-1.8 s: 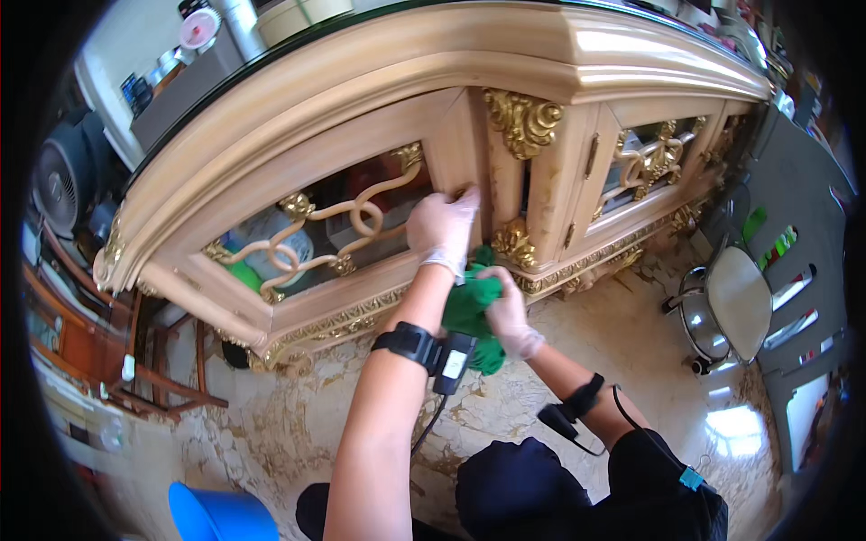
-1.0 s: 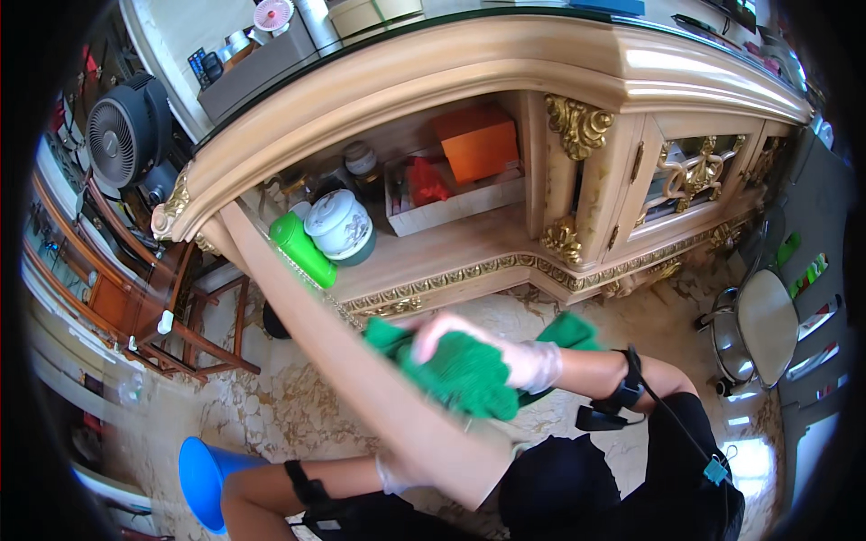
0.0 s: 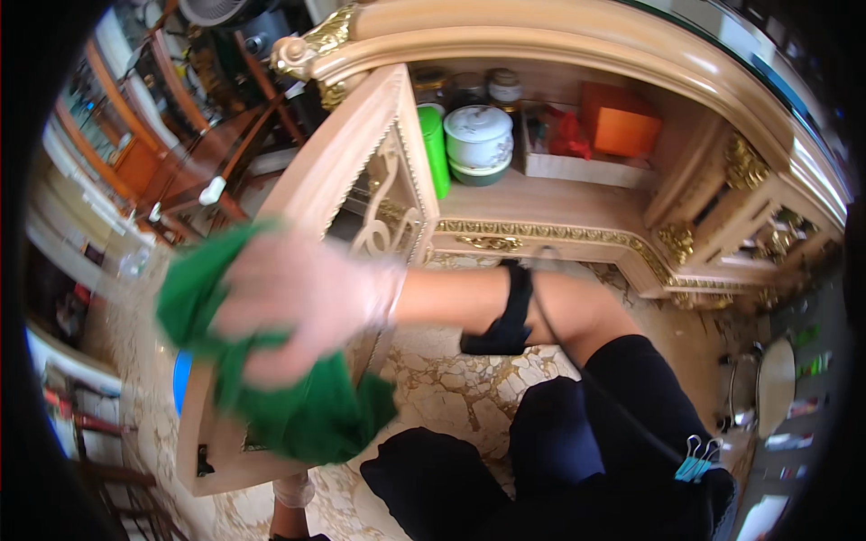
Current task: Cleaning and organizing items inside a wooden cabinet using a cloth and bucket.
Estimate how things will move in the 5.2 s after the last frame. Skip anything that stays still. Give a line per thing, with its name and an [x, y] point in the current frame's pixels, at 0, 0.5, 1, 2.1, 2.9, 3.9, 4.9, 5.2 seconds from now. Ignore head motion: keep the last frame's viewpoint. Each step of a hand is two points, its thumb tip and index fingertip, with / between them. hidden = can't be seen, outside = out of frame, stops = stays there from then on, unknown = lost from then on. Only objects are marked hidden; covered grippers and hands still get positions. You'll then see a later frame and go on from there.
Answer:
wooden cabinet door with ornate glass panel: [345, 250] [340, 280] [291, 297] [330, 271] stops
green cleaning cloth: [277, 358] [435, 242] [421, 266] [585, 160] [592, 185] [622, 215] stops
stack of white lidded enamel pots: [478, 143] [478, 143] [478, 143] [478, 143] [478, 143] [495, 153] [598, 166] [592, 167]
left hand: [299, 450]/[295, 436] [296, 428]/[284, 419] [274, 441]/[267, 426] [536, 184]/[521, 170] [461, 156]/[446, 174] [446, 174]/[469, 170] [558, 175]/[554, 179] [555, 175]/[551, 175]
right hand: [269, 351]/[253, 338] [458, 193]/[447, 199] [386, 281]/[389, 274] [566, 178]/[573, 149] [594, 210]/[606, 201] [533, 180]/[512, 133] [625, 196]/[611, 150] [629, 201]/[619, 150]

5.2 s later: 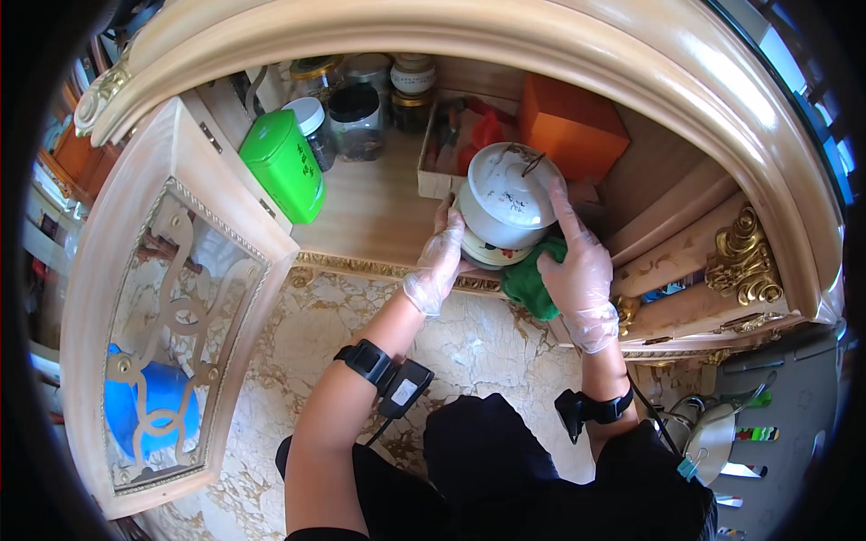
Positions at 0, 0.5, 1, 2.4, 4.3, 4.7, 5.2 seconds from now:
green cleaning cloth: [532, 281] [546, 320] [350, 212] [324, 353] [325, 198] [336, 213] [336, 203]
bright green tin: [283, 165] [283, 165] [300, 175] hidden [291, 399] [278, 403] [253, 393]
left hand: [455, 206]/[459, 197] [490, 227]/[450, 192] [309, 151]/[278, 99] [354, 367]/[343, 337] [311, 426]/[260, 396] [297, 425]/[253, 406] [291, 368]/[294, 349]
right hand: [554, 257]/[552, 188] [581, 292]/[583, 279] [366, 205]/[356, 174] [342, 372]/[320, 347] [323, 220]/[327, 191] [319, 233]/[325, 213] [311, 229]/[310, 201]

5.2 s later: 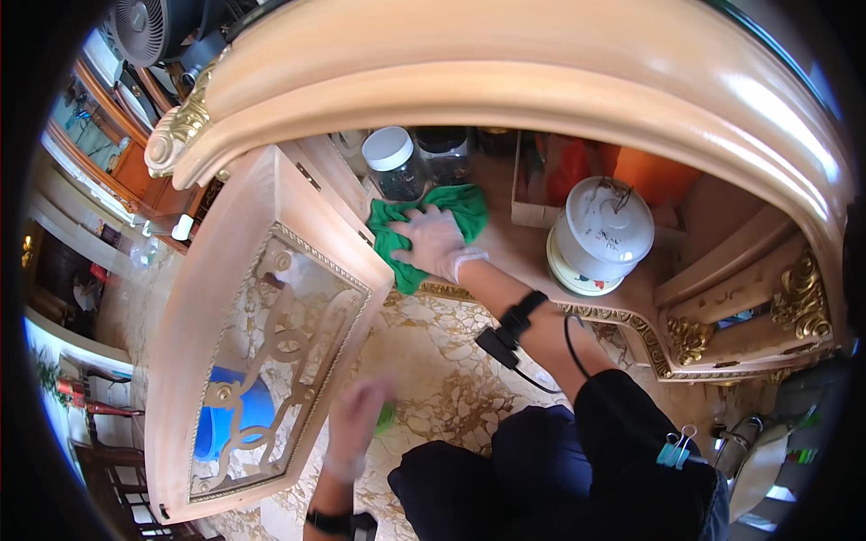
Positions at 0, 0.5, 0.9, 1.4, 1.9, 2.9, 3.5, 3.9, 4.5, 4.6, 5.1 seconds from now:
green cleaning cloth: [422, 230] [474, 252] [484, 254] [465, 292] [453, 305] [435, 334] [434, 248] [471, 235] [450, 218] [441, 248] [423, 275]
clear jar with white lid: [394, 164] [413, 179] [433, 194] [421, 353] [449, 359] [399, 360] [402, 396] hidden hidden hidden [403, 394]
clear jar with black lid: [444, 153] [444, 153] [444, 153] [444, 153] [444, 153] [444, 153] [444, 153] [444, 153] [422, 263] [421, 332] [449, 343]
left hand: [383, 390]/[386, 373] [406, 157]/[385, 149] [454, 198]/[394, 161] [451, 371]/[378, 341] [458, 380]/[415, 334] [409, 366]/[369, 360] [422, 403]/[381, 384] [497, 251]/[440, 208] [452, 280]/[372, 238] [449, 351]/[376, 310] [470, 366]/[412, 322]
right hand: [399, 256]/[396, 229] [458, 298]/[455, 266] [455, 274]/[453, 246] [458, 288]/[452, 267] [444, 298]/[450, 277] [442, 371]/[448, 339] [435, 270]/[444, 237] [462, 259]/[471, 231] [440, 263]/[447, 232] [436, 259]/[446, 237] [421, 279]/[437, 250]

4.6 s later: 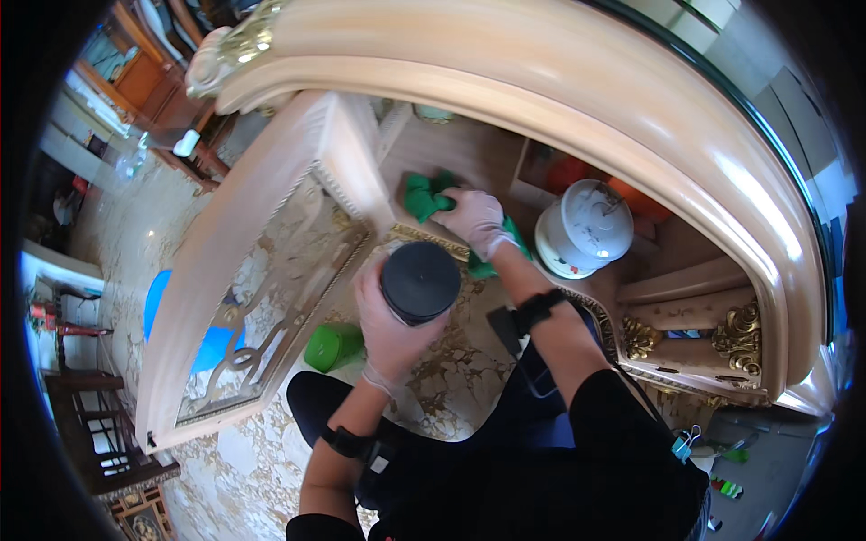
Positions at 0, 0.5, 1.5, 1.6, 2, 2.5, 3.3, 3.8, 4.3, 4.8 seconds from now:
green cleaning cloth: [440, 206] [425, 230] [411, 175] [418, 174] [467, 155] [445, 168] [470, 230] [459, 227] [466, 251] [466, 236]
clear jar with black lid: [419, 281] [439, 297] [405, 314] [373, 315] [377, 335] [403, 295] [413, 287] [436, 339] stops
left hand: [437, 302]/[380, 254] [451, 318]/[410, 270] [431, 344]/[372, 288] [406, 346]/[345, 298] [406, 362]/[354, 319] [424, 319]/[362, 267] [447, 311]/[385, 267] [450, 356]/[420, 322] [454, 101]/[430, 76] [451, 114]/[429, 89]
right hand: [434, 216]/[446, 196] [424, 233]/[441, 210] [417, 183]/[438, 143] [400, 184]/[409, 138] [454, 147]/[453, 133] [436, 168]/[436, 145] [473, 254]/[466, 237] [471, 252]/[465, 234] [462, 239]/[468, 221] [462, 240]/[470, 223]

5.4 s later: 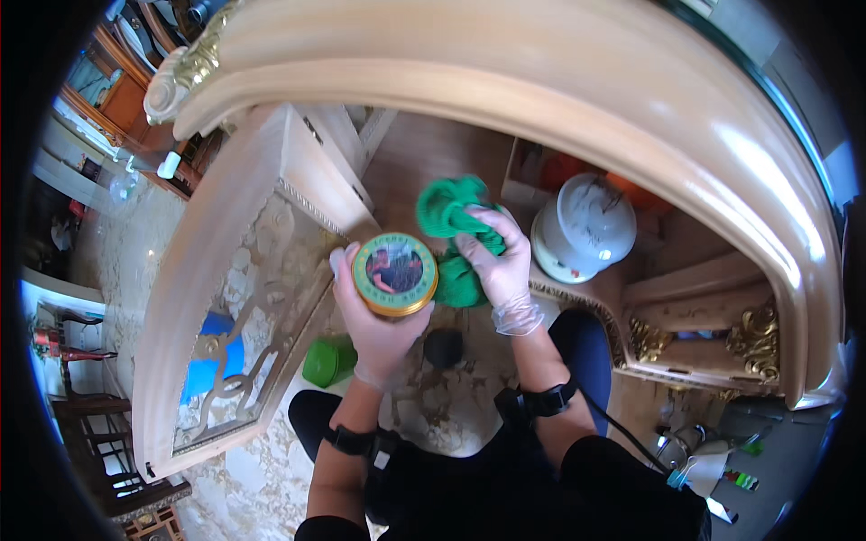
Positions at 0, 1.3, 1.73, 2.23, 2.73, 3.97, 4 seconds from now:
wooden cabinet door with ornate glass panel: [250, 311] [250, 311] [250, 311] [250, 311] [250, 311] [266, 288] [265, 291]
green cleaning cloth: [457, 230] [446, 284] [509, 237] [461, 188] [354, 154] [375, 168] [373, 169]
jar with gold picture lid: [395, 275] [379, 337] [410, 332] [493, 337] [482, 336] stops
left hand: [427, 302]/[334, 253] [427, 379]/[362, 335] [449, 363]/[392, 326] [497, 361]/[495, 327] [150, 399]/[95, 384] [168, 316]/[127, 307] [167, 316]/[127, 306]
right hand: [454, 247]/[459, 222] [458, 269]/[450, 251] [501, 239]/[521, 205] [445, 187]/[463, 154] [334, 118]/[338, 91] [367, 124]/[370, 113] [363, 121]/[366, 110]

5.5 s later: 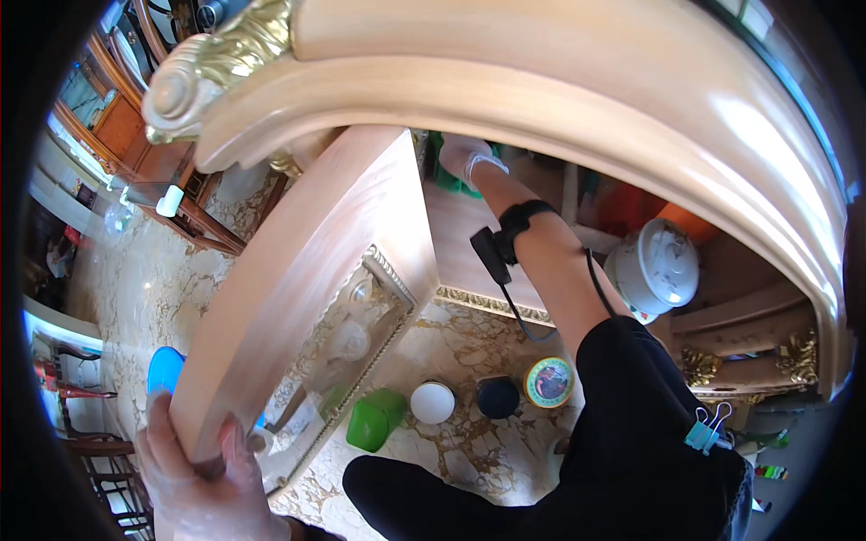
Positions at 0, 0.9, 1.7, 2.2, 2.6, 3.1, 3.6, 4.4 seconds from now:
wooden cabinet door with ornate glass panel: [332, 352] [296, 385] stops
green cleaning cloth: [457, 170] [547, 269] [461, 251] [453, 306] [472, 257] [494, 231] [476, 185] [516, 288]
jar with silver lid: hidden hidden [564, 380] [518, 377] [543, 371] [486, 284] [456, 292] [506, 174]
left hand: [218, 413]/[153, 394] [505, 154]/[472, 129] [546, 352]/[495, 295] [517, 353]/[463, 307] [544, 347]/[473, 299] [512, 303]/[442, 270] [510, 295]/[440, 264] [506, 182]/[456, 152]
right hand: [438, 144]/[438, 130] [483, 276]/[493, 254] [482, 269]/[483, 251] [466, 329]/[473, 279] [513, 235]/[502, 243] [444, 179]/[456, 141] [456, 153]/[473, 124] [525, 251]/[523, 239]

